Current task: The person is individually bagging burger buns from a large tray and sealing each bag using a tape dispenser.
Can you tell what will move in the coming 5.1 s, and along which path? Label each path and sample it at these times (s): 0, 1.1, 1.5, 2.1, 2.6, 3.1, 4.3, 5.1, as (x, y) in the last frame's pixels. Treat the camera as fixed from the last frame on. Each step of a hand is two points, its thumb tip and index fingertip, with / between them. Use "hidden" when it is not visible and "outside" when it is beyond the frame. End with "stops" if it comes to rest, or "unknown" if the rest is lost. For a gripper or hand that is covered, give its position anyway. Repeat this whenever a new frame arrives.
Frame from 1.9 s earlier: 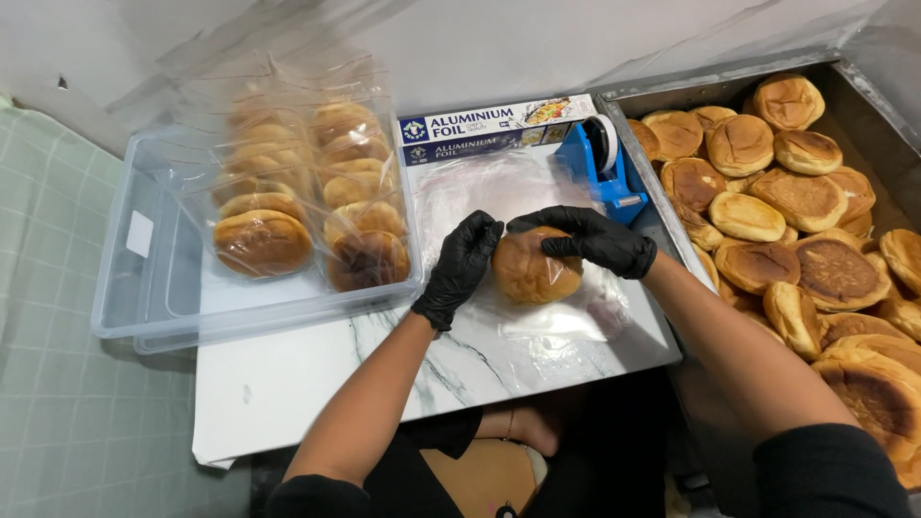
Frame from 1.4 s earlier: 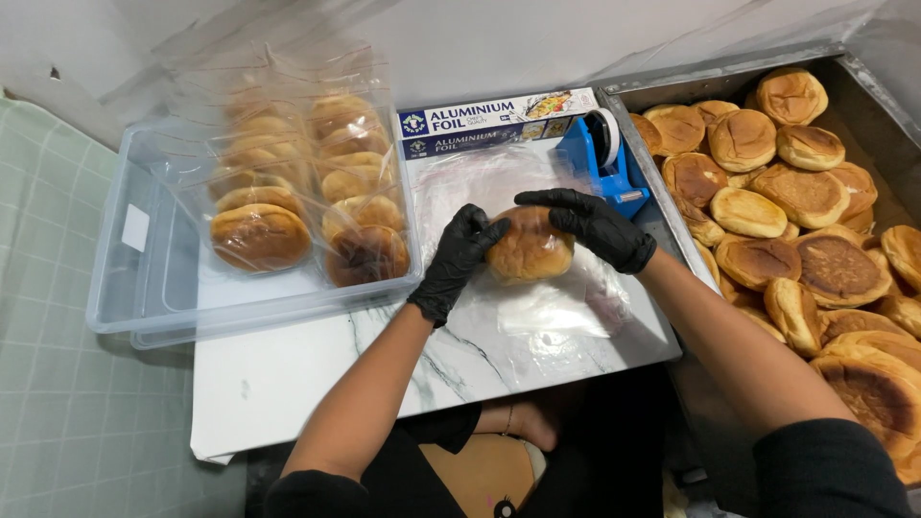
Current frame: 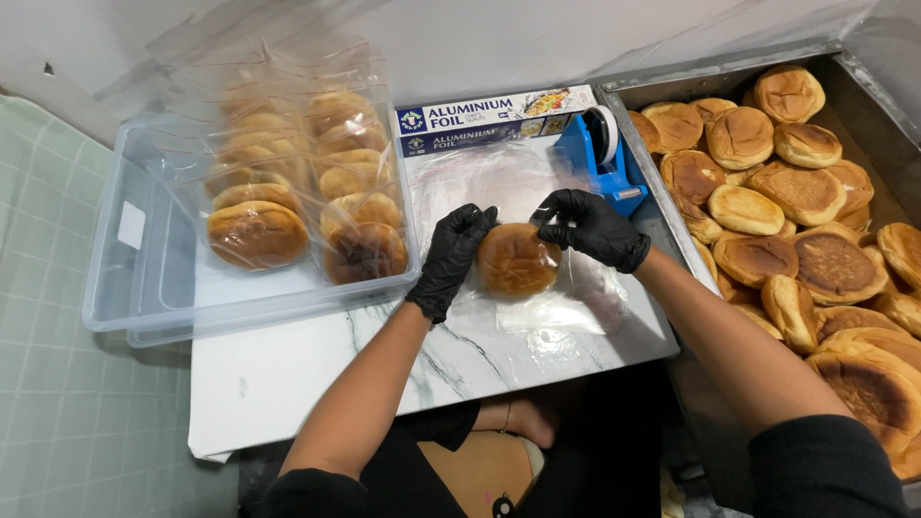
golden burger bun: (518, 260) (516, 284) (545, 209) (530, 215) (534, 225) (533, 219) (522, 226) (528, 218)
clear plastic bag: (518, 265) (516, 276) (550, 212) (547, 212) (552, 221) (549, 219) (538, 224) (544, 211)
left hand: (495, 212)/(486, 227) (493, 210)/(507, 210) (481, 202)/(465, 178) (509, 212)/(507, 201) (507, 218)/(508, 205) (512, 216)/(507, 196) (500, 214)/(497, 188) (497, 210)/(496, 184)
right hand: (538, 232)/(540, 214) (530, 277)/(536, 247) (564, 197)/(587, 191) (604, 163)/(583, 153) (580, 170)/(565, 165) (569, 201)/(567, 182) (556, 220)/(551, 213) (551, 231)/(553, 220)

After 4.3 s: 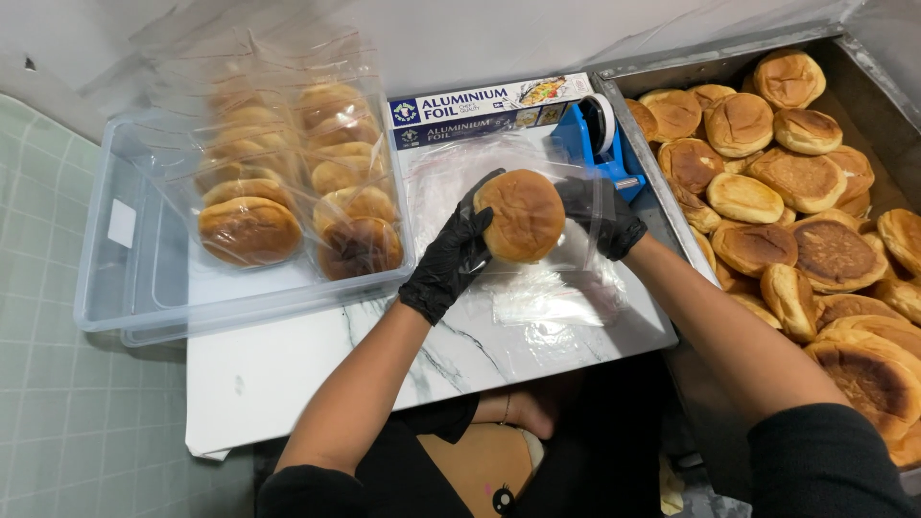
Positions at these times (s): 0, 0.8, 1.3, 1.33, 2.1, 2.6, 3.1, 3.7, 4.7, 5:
golden burger bun: (518, 216) (524, 208) (514, 186) (512, 186) (525, 174) (508, 191) (523, 173) (535, 159) (507, 218) (504, 216)
clear plastic bag: (534, 214) (540, 201) (525, 179) (525, 179) (539, 178) (523, 188) (540, 176) (553, 166) (527, 216) (523, 208)
left hand: (494, 205)/(491, 177) (491, 201)/(490, 173) (532, 248)/(522, 215) (532, 249)/(524, 219) (534, 239)/(509, 222) (545, 252)/(547, 252) (530, 233)/(502, 190) (483, 192)/(483, 174) (502, 218)/(499, 203) (497, 215)/(495, 202)
right hand: (552, 209)/(547, 202) (548, 221)/(549, 209) (541, 222)/(538, 197) (543, 211)/(541, 202) (531, 226)/(543, 191) (536, 212)/(528, 221) (530, 209)/(541, 176) (557, 176)/(562, 149) (551, 194)/(546, 161) (561, 172)/(554, 174)

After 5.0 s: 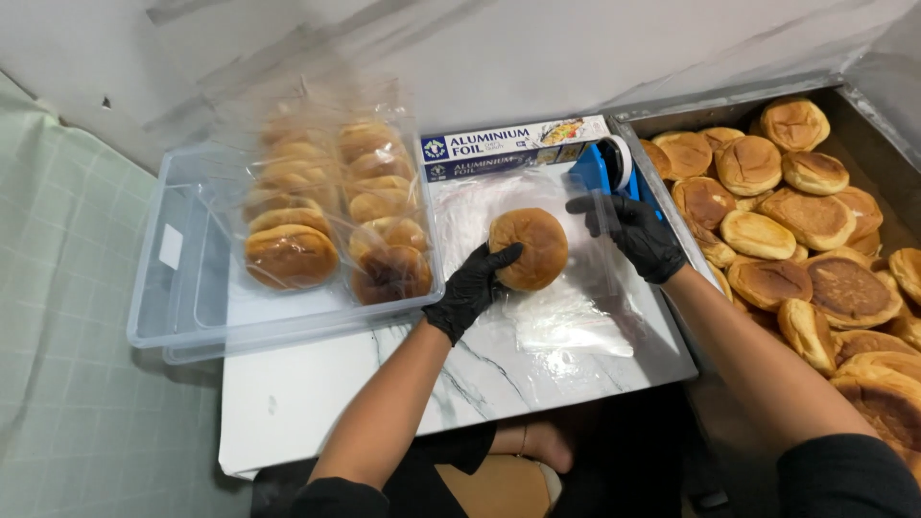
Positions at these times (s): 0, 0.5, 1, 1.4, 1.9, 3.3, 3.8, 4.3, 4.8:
golden burger bun: (527, 249) (504, 236) (500, 230) (501, 233) (510, 238) (507, 223) (526, 235) (530, 236) (542, 230)
clear plastic bag: (545, 242) (520, 229) (518, 224) (521, 226) (531, 228) (526, 207) (543, 218) (543, 216) (552, 214)
left hand: (521, 248)/(517, 235) (495, 233)/(492, 224) (477, 228)/(483, 227) (481, 230)/(488, 230) (491, 236)/(495, 232) (501, 224)/(496, 210) (511, 243)/(505, 225) (483, 226)/(503, 207) (472, 221)/(486, 208)
right hand: (584, 209)/(576, 211) (593, 241)/(568, 214) (590, 222)/(590, 218) (602, 217)/(590, 203) (625, 202)/(618, 205) (520, 285)/(526, 277) (523, 272)/(531, 261) (537, 261)/(544, 239) (545, 252)/(557, 227)

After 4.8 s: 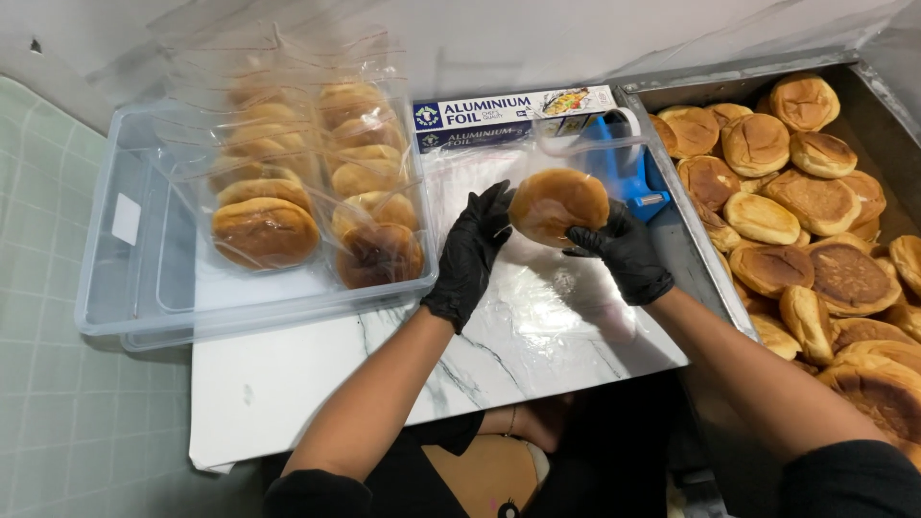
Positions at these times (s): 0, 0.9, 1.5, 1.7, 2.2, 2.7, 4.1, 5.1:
golden burger bun: (558, 207) (544, 215) (551, 224) (549, 214) (552, 224) (556, 229) (524, 207) (523, 207)
clear plastic bag: (570, 190) (546, 201) (552, 207) (551, 200) (556, 203) (558, 207) (526, 188) (522, 188)
left hand: (483, 196)/(497, 181) (536, 244)/(519, 210) (512, 217)/(505, 207) (499, 206)/(495, 204) (503, 207)/(505, 210) (518, 217)/(508, 208) (514, 220)/(490, 194) (514, 219)/(490, 195)
right hand: (562, 232)/(574, 205) (591, 208)/(594, 192) (606, 203)/(604, 196) (613, 199)/(612, 192) (609, 197)/(600, 198) (597, 221)/(588, 212) (575, 223)/(576, 215) (571, 236)/(573, 207)

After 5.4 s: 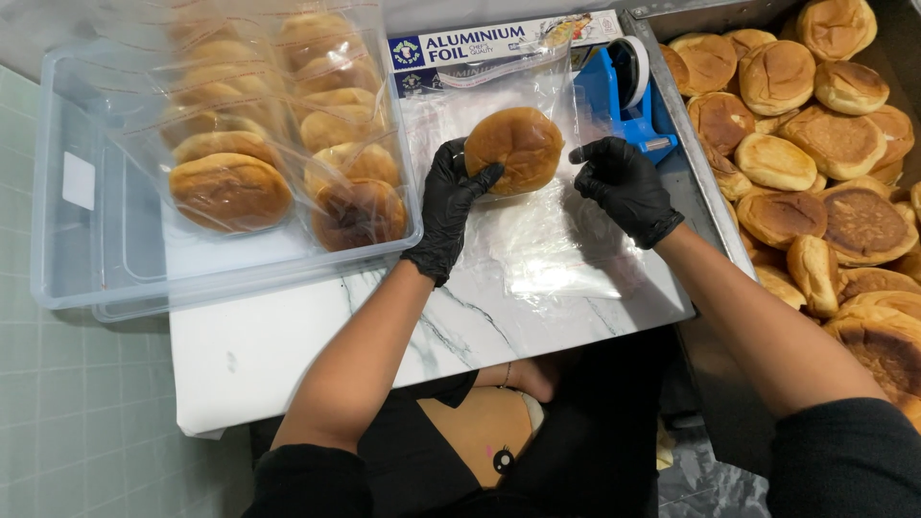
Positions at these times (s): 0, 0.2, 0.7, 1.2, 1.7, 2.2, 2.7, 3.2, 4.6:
golden burger bun: (512, 151) (513, 151) (513, 153) (514, 153) (518, 158) (518, 157) (519, 160) (522, 165) (555, 161)
clear plastic bag: (511, 129) (510, 130) (513, 132) (514, 132) (523, 135) (521, 134) (525, 137) (532, 143) (571, 133)
left hand: (503, 167)/(476, 139) (502, 166)/(477, 139) (503, 168)/(477, 140) (506, 170)/(478, 140) (511, 174)/(481, 140) (508, 175)/(480, 141) (508, 178)/(480, 143) (508, 179)/(482, 143) (502, 165)/(496, 141)
right hand: (573, 180)/(572, 153) (574, 175)/(572, 160) (571, 176)/(572, 168) (572, 183)/(572, 174) (571, 186)/(573, 179) (576, 172)/(572, 159) (584, 176)/(579, 164) (573, 186)/(574, 166) (569, 177)/(574, 148)

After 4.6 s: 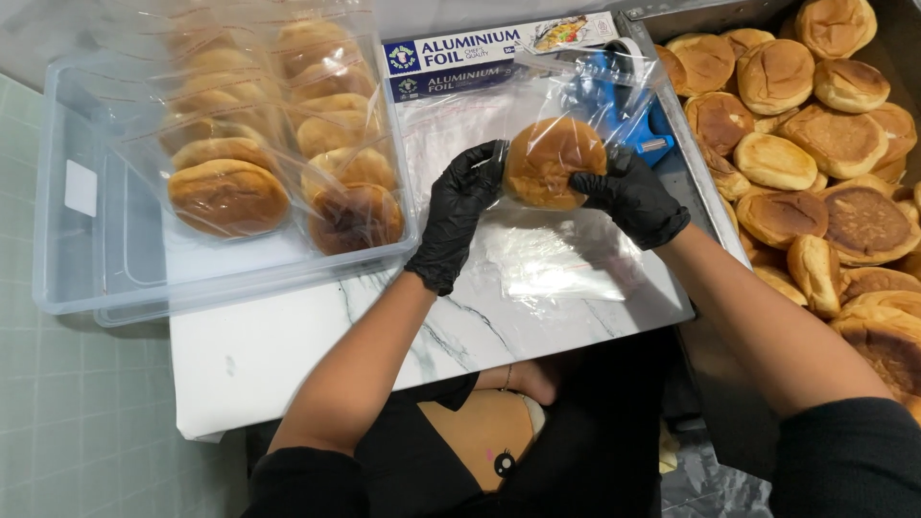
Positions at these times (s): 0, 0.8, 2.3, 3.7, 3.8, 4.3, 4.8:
golden burger bun: (555, 164) (571, 150) (549, 176) (546, 177) stops
clear plastic bag: (570, 137) (587, 122) (558, 152) stops
left hand: (502, 169)/(496, 145) (502, 175)/(493, 170) (487, 162)/(486, 162) (486, 165)/(484, 167) (484, 165)/(482, 166) (481, 165)/(477, 167) (523, 193)/(501, 152)
right hand: (569, 180)/(574, 151) (583, 164)/(592, 136) (553, 193)/(563, 162) (548, 196)/(558, 162) (550, 193)/(557, 160) (568, 172)/(567, 161) (563, 166)/(567, 160)

